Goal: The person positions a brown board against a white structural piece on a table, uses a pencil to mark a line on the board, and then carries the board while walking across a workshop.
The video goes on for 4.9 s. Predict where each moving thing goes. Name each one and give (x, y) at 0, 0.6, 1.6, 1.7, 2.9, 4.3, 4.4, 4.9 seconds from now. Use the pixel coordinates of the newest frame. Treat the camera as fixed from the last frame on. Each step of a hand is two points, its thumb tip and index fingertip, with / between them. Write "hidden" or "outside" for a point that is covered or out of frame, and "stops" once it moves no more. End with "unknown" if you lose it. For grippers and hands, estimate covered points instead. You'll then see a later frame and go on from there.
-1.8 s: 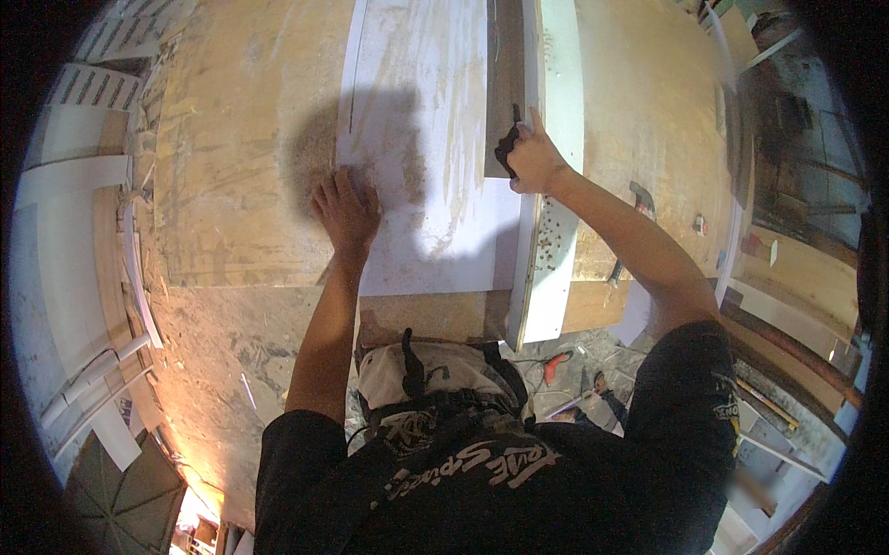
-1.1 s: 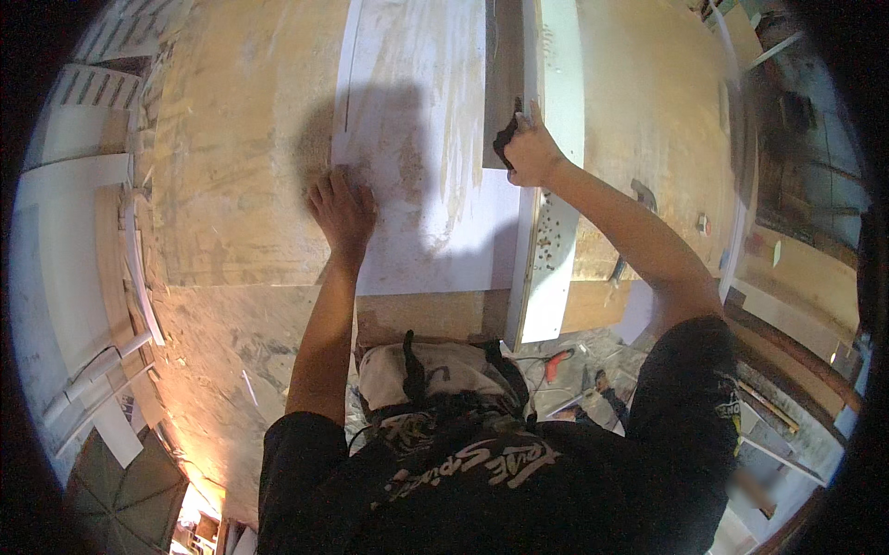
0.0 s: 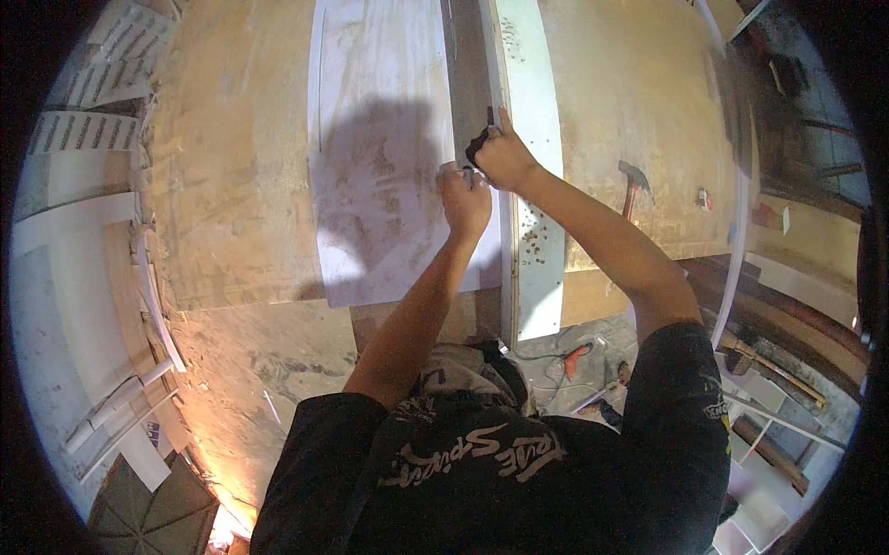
long brown laminate strip: (469, 62) (469, 58) (466, 51) (466, 49) (463, 16) outside outside (504, 11)
small black hand tool: (478, 144) (477, 141) (474, 137) (476, 136) (478, 61) hidden hidden hidden
left hand: (475, 174)/(465, 169) (460, 166)/(457, 170) (347, 187)/(309, 177) (349, 188)/(309, 178) (347, 189)/(310, 177) (350, 188)/(310, 176) (350, 188)/(311, 176) (489, 159)/(476, 145)
right hand: (493, 163)/(491, 157) (495, 165)/(493, 157) (492, 149)/(492, 146) (492, 149)/(491, 144) (492, 79)/(492, 63) (536, 55)/(539, 50) (536, 61)/(540, 56) (549, 104)/(553, 103)

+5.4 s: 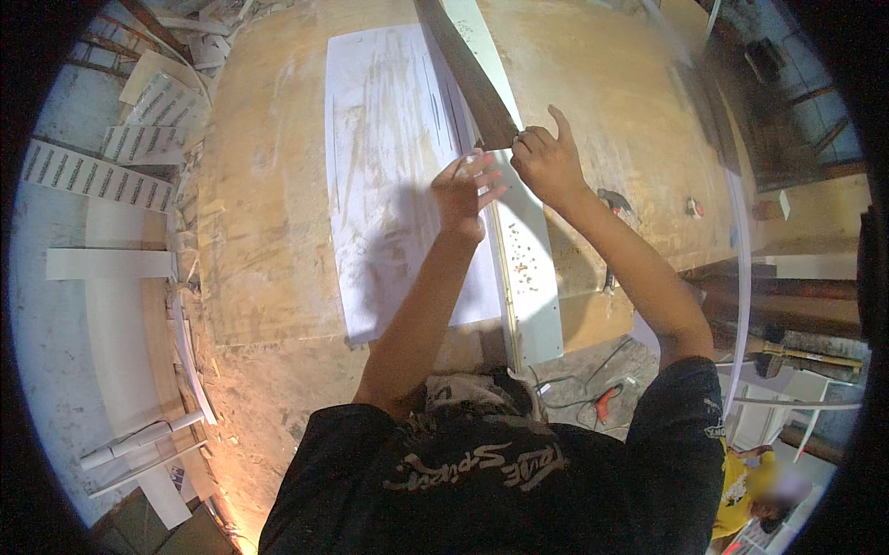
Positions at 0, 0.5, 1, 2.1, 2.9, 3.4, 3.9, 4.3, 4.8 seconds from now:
long brown laminate strip: (461, 64) (463, 66) (463, 68) (347, 135) (394, 196) (387, 272) (397, 320) (396, 299) (371, 332)
left hand: (475, 159)/(481, 153) (473, 161)/(479, 158) (482, 166)/(488, 161) (284, 328)/(302, 314) (381, 243)/(395, 237) (372, 352)/(376, 340) (356, 424)/(356, 420) (341, 424)/(353, 420) (369, 415)/(372, 408)
right hand: (519, 156)/(521, 152) (521, 160)/(525, 160) (526, 163)/(532, 161) (332, 293)/(330, 289) (431, 437)/(438, 434) (412, 484)/(433, 476) outside outside (413, 545)/(439, 542)

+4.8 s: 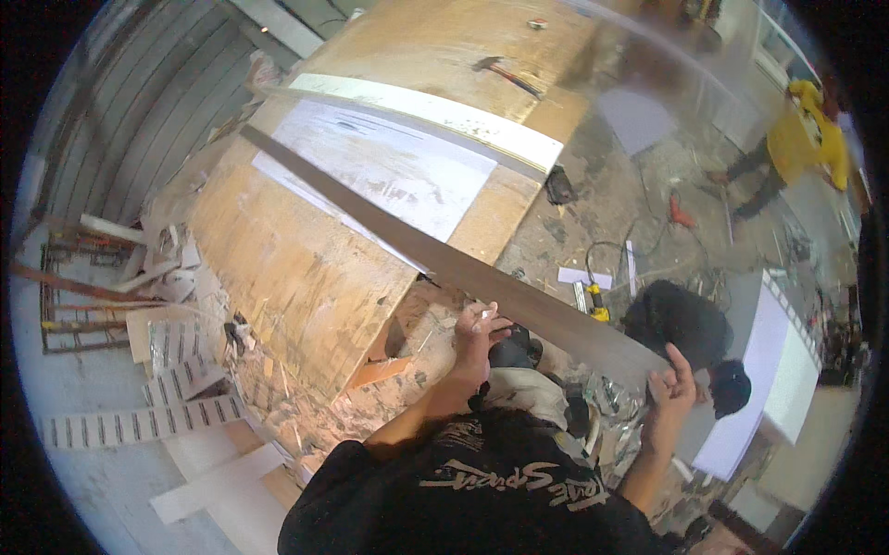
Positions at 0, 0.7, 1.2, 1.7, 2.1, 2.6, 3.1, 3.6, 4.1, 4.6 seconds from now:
long brown laminate strip: (433, 255) (433, 241) (391, 212) (383, 213) (381, 229) stops
left hand: (488, 303)/(489, 304) (467, 292)/(466, 290) (352, 262)/(332, 265) (355, 254)/(328, 260) (356, 253)/(330, 259) (355, 255)/(330, 260) (353, 255)/(327, 260) (349, 254)/(324, 260) (349, 254)/(325, 259) (413, 311)/(391, 307)
right hand: (652, 377)/(669, 350) (636, 379)/(646, 365) (580, 334)/(593, 318) (460, 285)/(454, 252) (434, 330)/(435, 302) (404, 291)/(429, 281) (394, 291)/(422, 285) (394, 282)/(423, 272) (410, 309)/(422, 306) (620, 421)/(618, 424)

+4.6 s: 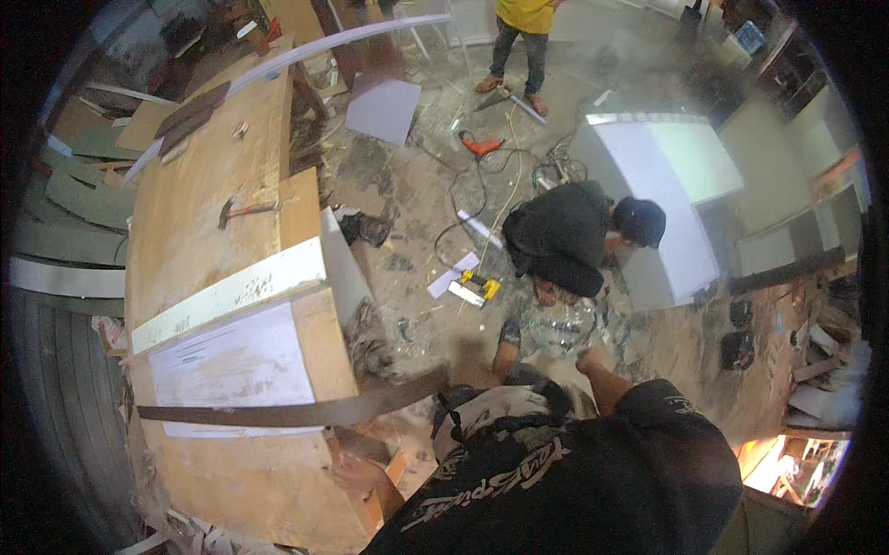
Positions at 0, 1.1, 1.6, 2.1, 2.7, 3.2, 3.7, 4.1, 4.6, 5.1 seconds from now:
left hand: (347, 451)/(333, 459) (439, 274)/(427, 271) (419, 215)/(419, 220) (431, 121)/(430, 122) (512, 72)/(510, 75) (566, 58)/(565, 60) (575, 56)/(572, 58) (611, 68)/(606, 70) (616, 21)/(615, 23) (629, 28)/(625, 32)
right hand: (577, 359)/(579, 360) (549, 293)/(548, 296) (514, 268)/(516, 273) (566, 161)/(566, 166) (590, 127)/(592, 136) (606, 108)/(604, 115) (657, 113)/(657, 119) (675, 92)/(673, 96) (680, 79)/(678, 83) (663, 55)/(664, 57)

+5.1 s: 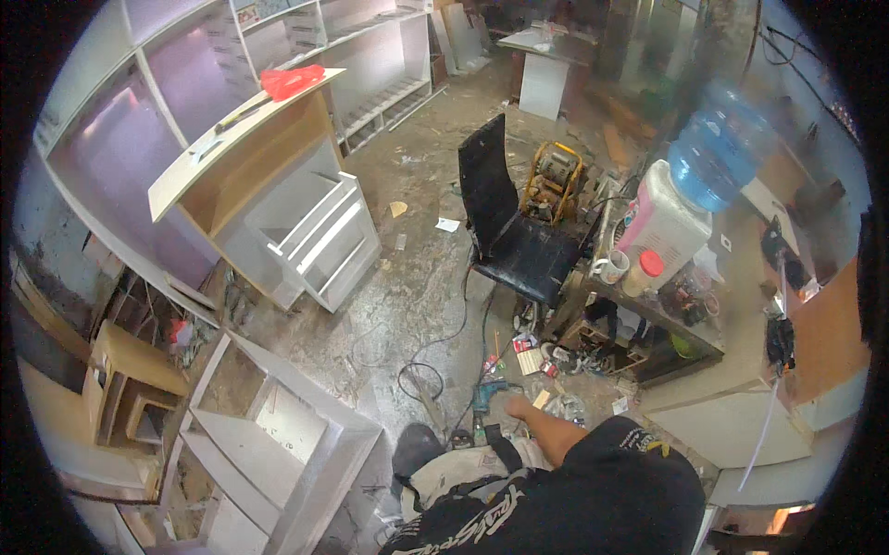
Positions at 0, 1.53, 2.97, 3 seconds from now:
left hand: (405, 478)/(405, 481) (385, 196)/(384, 211) (443, 86)/(441, 92) (444, 86)/(442, 91)
right hand: (500, 411)/(503, 404) (479, 184)/(478, 183) (498, 56)/(503, 55) (499, 53)/(503, 51)

